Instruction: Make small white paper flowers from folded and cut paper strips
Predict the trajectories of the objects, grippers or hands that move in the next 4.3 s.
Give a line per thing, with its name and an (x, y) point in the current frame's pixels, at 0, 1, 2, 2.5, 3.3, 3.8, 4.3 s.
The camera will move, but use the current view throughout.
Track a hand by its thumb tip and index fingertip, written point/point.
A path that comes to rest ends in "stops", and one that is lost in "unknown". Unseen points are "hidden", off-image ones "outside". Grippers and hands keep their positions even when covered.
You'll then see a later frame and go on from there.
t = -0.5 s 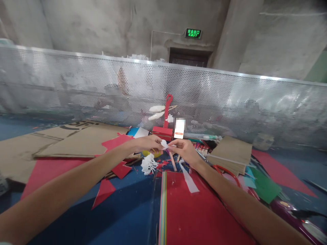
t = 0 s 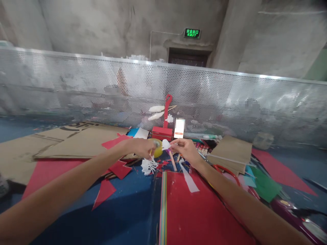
small bunch of white paper petals: (166, 144) (163, 152) (163, 154) (162, 152) (165, 147) (164, 148) (165, 149)
white paper petal with twisted stem: (152, 157) (157, 147) (169, 150) (168, 148) hidden hidden hidden
left hand: (151, 159)/(151, 157) (156, 145)/(156, 147) (167, 149)/(171, 151) (165, 146)/(166, 148) (164, 148)/(169, 145) (164, 142)/(165, 144) unknown
right hand: (170, 145)/(171, 145) (167, 151)/(167, 149) (169, 151)/(169, 149) (169, 153)/(167, 146) (171, 146)/(171, 145) (170, 149)/(169, 146) (169, 149)/(169, 147)

